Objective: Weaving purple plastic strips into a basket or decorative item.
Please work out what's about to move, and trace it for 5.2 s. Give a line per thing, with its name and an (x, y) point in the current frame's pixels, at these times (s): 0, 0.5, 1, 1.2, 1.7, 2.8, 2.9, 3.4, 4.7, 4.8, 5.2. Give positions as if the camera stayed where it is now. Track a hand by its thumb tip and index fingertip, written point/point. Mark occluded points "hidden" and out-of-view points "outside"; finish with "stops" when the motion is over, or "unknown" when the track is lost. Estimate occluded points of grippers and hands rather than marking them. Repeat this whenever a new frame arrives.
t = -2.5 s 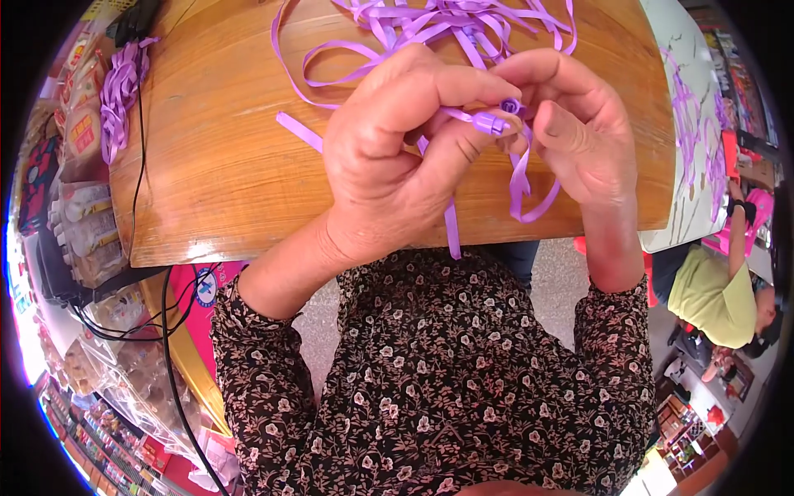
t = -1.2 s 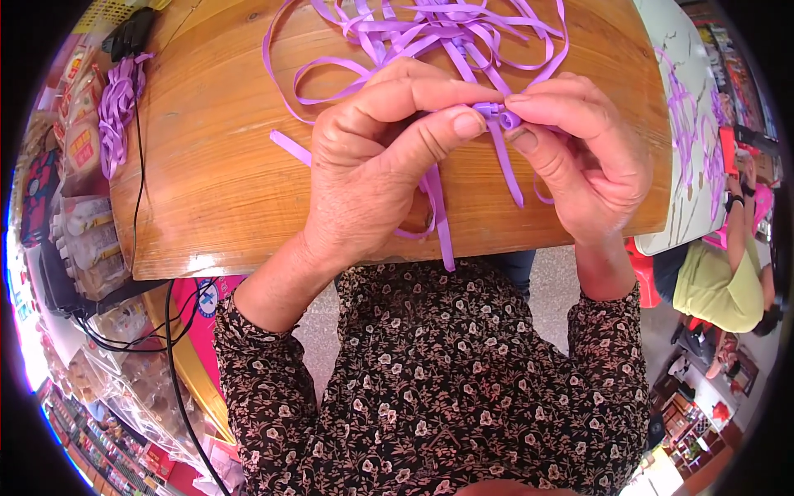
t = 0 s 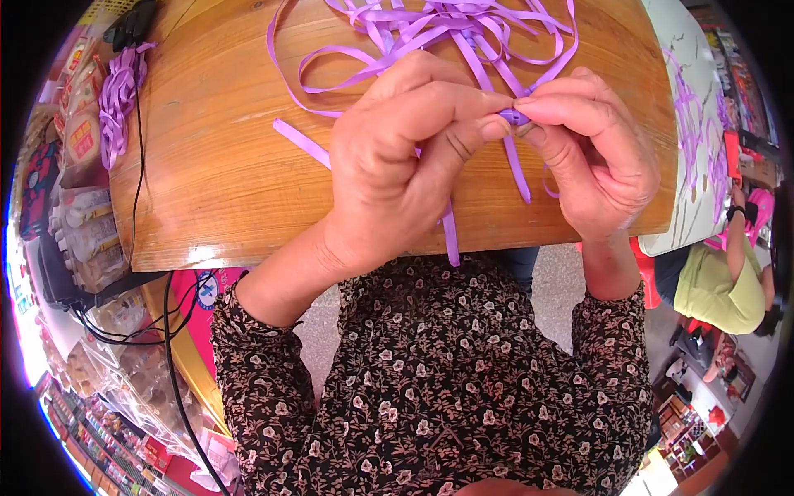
purple strip with small buckles: (512, 118) (518, 123) (516, 134) (517, 141) (517, 151) (514, 134) (516, 143) (528, 116) (749, 131) (735, 135) hidden
left hand: (491, 124)/(505, 104) (495, 132)/(501, 115) (490, 147)/(492, 123) (481, 148)/(495, 122) (477, 157)/(490, 141) (492, 150)/(495, 132) (485, 157)/(498, 141) (493, 126)/(500, 126) (421, 89)/(434, 54) (422, 80)/(433, 47) (387, 46)/(386, 25)
right hand: (529, 122)/(531, 103) (532, 126)/(534, 109) (528, 134)/(531, 113) (524, 141)/(524, 117) (510, 147)/(519, 141) (522, 143)/(528, 109) (516, 152)/(524, 129) (558, 119)/(528, 169) unknown

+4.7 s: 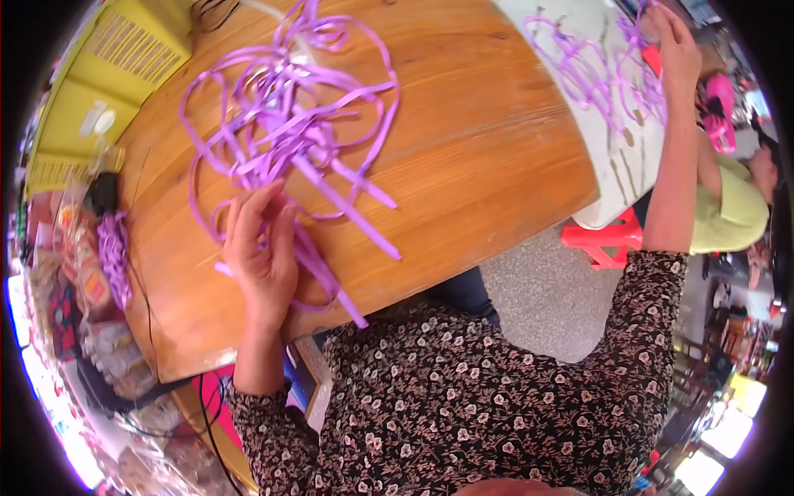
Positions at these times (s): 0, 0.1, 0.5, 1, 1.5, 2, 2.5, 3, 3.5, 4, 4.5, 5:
purple strip with small buckles: (640, 31) (630, 48) hidden hidden hidden hidden hidden hidden hidden hidden hidden hidden
purple strip with small buckles: hidden hidden hidden hidden hidden (236, 224) (186, 142) (196, 98) (247, 154) (283, 133) (354, 133) (350, 145)
left hand: (286, 211)/(277, 186) (283, 204)/(275, 182) (245, 199)/(236, 187) (229, 192)/(223, 182) (203, 185)/(202, 178) (154, 203)/(162, 191) (161, 165)/(166, 127) (143, 120)/(147, 104) (165, 164)/(162, 157) (193, 164)/(165, 142) (342, 143)/(339, 134) (335, 152)/(333, 141)
right hand: (652, 14)/(653, 8) (625, 19)/(628, 10) (398, 117)/(391, 105) (331, 173)/(337, 160) (332, 178)/(341, 166) (261, 230)/(248, 221) (211, 136)/(192, 116) (246, 88)/(218, 73) (367, 164)/(350, 169) (379, 107)/(363, 106) (378, 123)/(362, 114) (378, 146)/(361, 141)

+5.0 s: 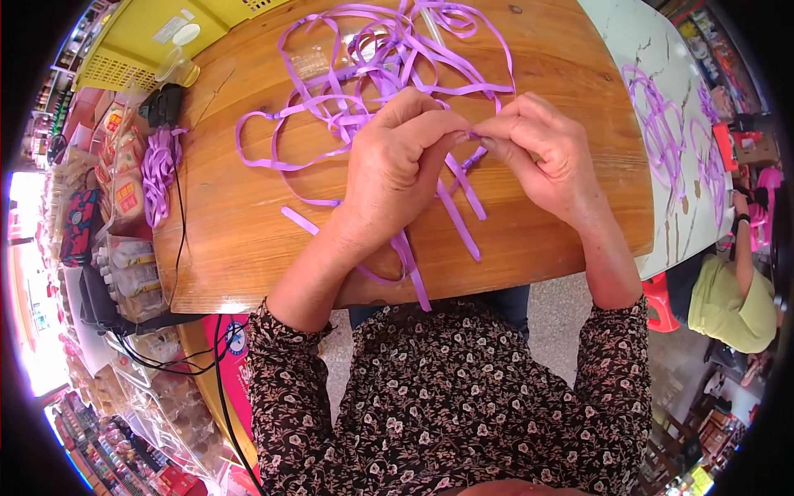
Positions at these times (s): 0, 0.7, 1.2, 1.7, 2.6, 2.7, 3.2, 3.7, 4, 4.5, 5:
purple strip with small buckles: (473, 134) (473, 110) (458, 121) (452, 133) (459, 124) (464, 123) (476, 134) (470, 131) (468, 132) (483, 134) (486, 136)
left hand: (457, 135)/(460, 125) (467, 127)/(466, 109) (461, 129)/(460, 123) (454, 132)/(455, 132) (461, 129)/(458, 127) (464, 130)/(461, 128) (459, 135)/(471, 129) (454, 127)/(462, 128) (460, 132)/(465, 134) (471, 140)/(472, 133) (472, 142)/(478, 139)
right hand: (495, 143)/(484, 134) (491, 132)/(472, 97) (478, 136)/(469, 107) (481, 135)/(470, 121) (480, 134)/(482, 123) (485, 130)/(482, 122) (498, 132)/(482, 123) (485, 136)/(480, 119) (492, 139)/(489, 128) (530, 166)/(534, 166) (491, 131)/(486, 109)

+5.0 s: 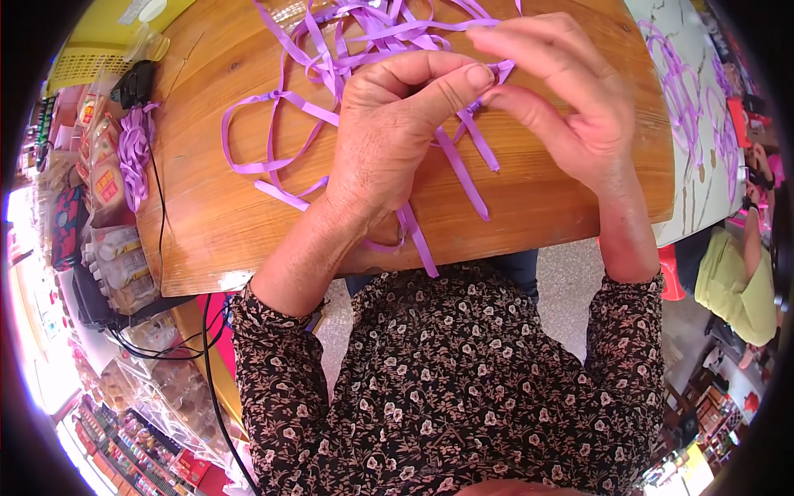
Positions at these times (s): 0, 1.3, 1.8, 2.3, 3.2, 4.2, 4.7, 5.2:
purple strip with small buckles: (499, 71) (464, 46) (345, 50) (375, 70) (434, 41) (447, 65) (466, 71) (488, 74)
left hand: (481, 77)/(488, 74) (352, 31)/(421, 5) (51, 126)/(64, 103) (195, 56)/(164, 34) (419, 37)/(427, 11) (438, 54)/(441, 57) (451, 73)/(453, 61) (464, 81)/(468, 63)
right hand: (505, 64)/(498, 35) (384, 197)/(368, 159) (500, 75)/(480, 60) (447, 76)/(437, 65) (473, 78)/(464, 51) (496, 72)/(478, 37) (482, 82)/(460, 50) (497, 91)/(476, 61)

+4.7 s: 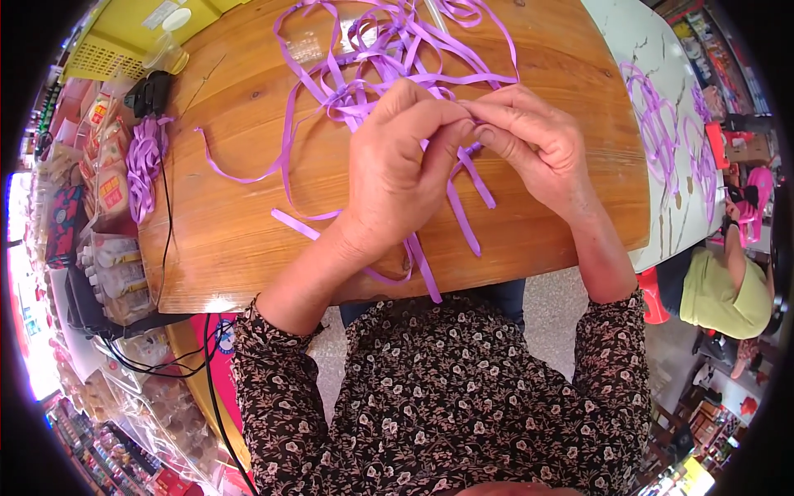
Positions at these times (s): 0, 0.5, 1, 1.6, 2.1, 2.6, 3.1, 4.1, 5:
purple strip with small buckles: (471, 124) (491, 128) (490, 125) (493, 112) (476, 117) (475, 124) (471, 138) (486, 128) (491, 130)
left hand: (460, 125)/(462, 115) (471, 133)/(476, 119) (470, 125)/(467, 113) (471, 127)/(475, 120) (476, 130)/(470, 123) (470, 125)/(473, 127) (465, 134)/(463, 135) (475, 130)/(476, 125) (487, 138)/(488, 129)
right hand: (483, 134)/(468, 106) (496, 142)/(481, 116) (500, 143)/(498, 131) (510, 136)/(487, 106) (491, 132)/(484, 108) (488, 137)/(475, 117) (491, 141)/(482, 116) (504, 121)/(487, 120) (506, 135)/(502, 120)

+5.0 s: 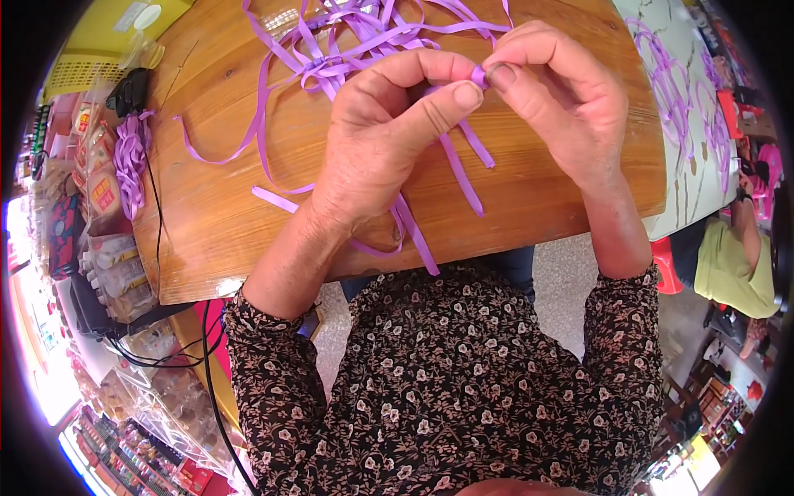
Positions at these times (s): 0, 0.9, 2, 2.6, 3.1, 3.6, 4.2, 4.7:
purple strip with small buckles: (479, 77) (471, 78) (500, 27) (396, 41) (393, 78) (402, 47) (375, 28) (410, 143)
left hand: (473, 85)/(475, 75) (459, 82)/(464, 81) (437, 74)/(424, 52) (369, 60)/(372, 40) (379, 109)/(387, 94) (163, 172)/(164, 164) (116, 183)/(117, 167) (220, 128)/(221, 97)
right hand: (498, 83)/(491, 65) (494, 87)/(482, 59) (644, 22)/(637, 10) (547, 21)/outside (445, 96)/(426, 68) (672, 79)/(668, 68) (697, 77)/(689, 56) (696, 65)/(690, 29)

